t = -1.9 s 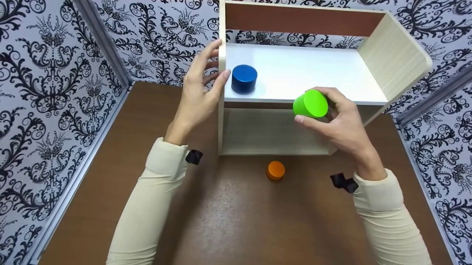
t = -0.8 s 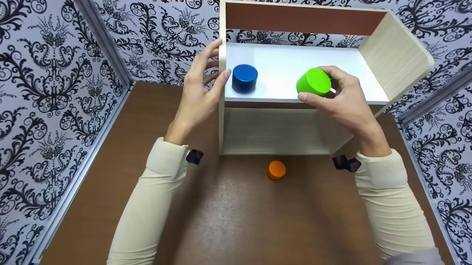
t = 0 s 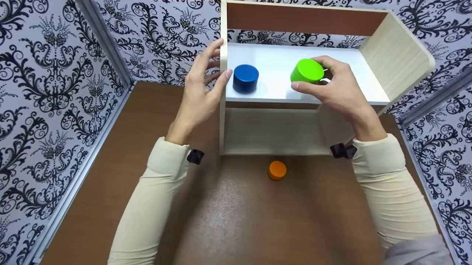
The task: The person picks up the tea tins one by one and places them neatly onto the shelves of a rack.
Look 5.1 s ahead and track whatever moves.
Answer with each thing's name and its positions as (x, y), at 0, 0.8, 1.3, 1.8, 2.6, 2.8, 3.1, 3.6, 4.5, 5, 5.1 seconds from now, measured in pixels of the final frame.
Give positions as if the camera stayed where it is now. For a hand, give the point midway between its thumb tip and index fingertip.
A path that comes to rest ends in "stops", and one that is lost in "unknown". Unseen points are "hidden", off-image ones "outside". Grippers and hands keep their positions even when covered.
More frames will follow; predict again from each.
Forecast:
green cylindrical tea tin: (307, 73) (299, 74) (295, 75) (293, 78) stops
right hand: (298, 78) (291, 79) stops

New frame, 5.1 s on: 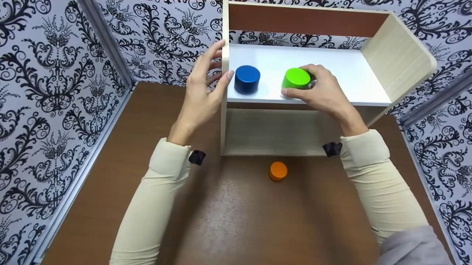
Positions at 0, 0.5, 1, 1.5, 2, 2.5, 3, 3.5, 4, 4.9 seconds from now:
right hand: (290, 83) (295, 83) (307, 85) (321, 89) (327, 104) (324, 119) (313, 139) (304, 154) (294, 163) (282, 171)

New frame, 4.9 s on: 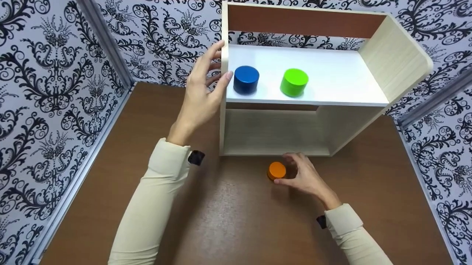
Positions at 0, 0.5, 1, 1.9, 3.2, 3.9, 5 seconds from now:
right hand: (280, 171) (278, 173) (277, 173) (273, 174) (272, 174) (271, 175) (275, 174)

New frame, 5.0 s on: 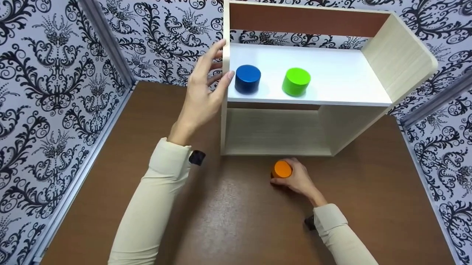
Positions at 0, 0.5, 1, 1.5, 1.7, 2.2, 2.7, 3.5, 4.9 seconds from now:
orange cylindrical tea tin: (282, 169) (286, 168) (291, 166) (292, 164) (293, 163) (296, 161) (299, 158) (310, 151) (340, 117)
right hand: (277, 173) (280, 172) (284, 171) (284, 169) (284, 168) (287, 166) (290, 163) (299, 156) (327, 121)

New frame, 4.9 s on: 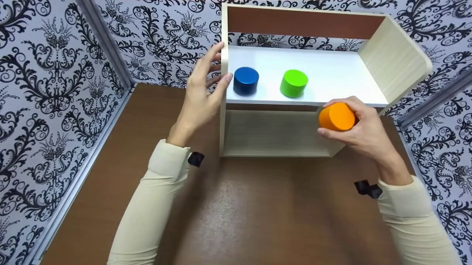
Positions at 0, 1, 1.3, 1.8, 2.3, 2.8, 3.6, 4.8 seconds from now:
orange cylindrical tea tin: (337, 118) (346, 84) (344, 79) (343, 78) (342, 78) (337, 82) (332, 85) (331, 86)
right hand: (325, 122) (332, 90) (331, 85) (330, 83) (329, 83) (326, 87) (322, 91) (324, 88)

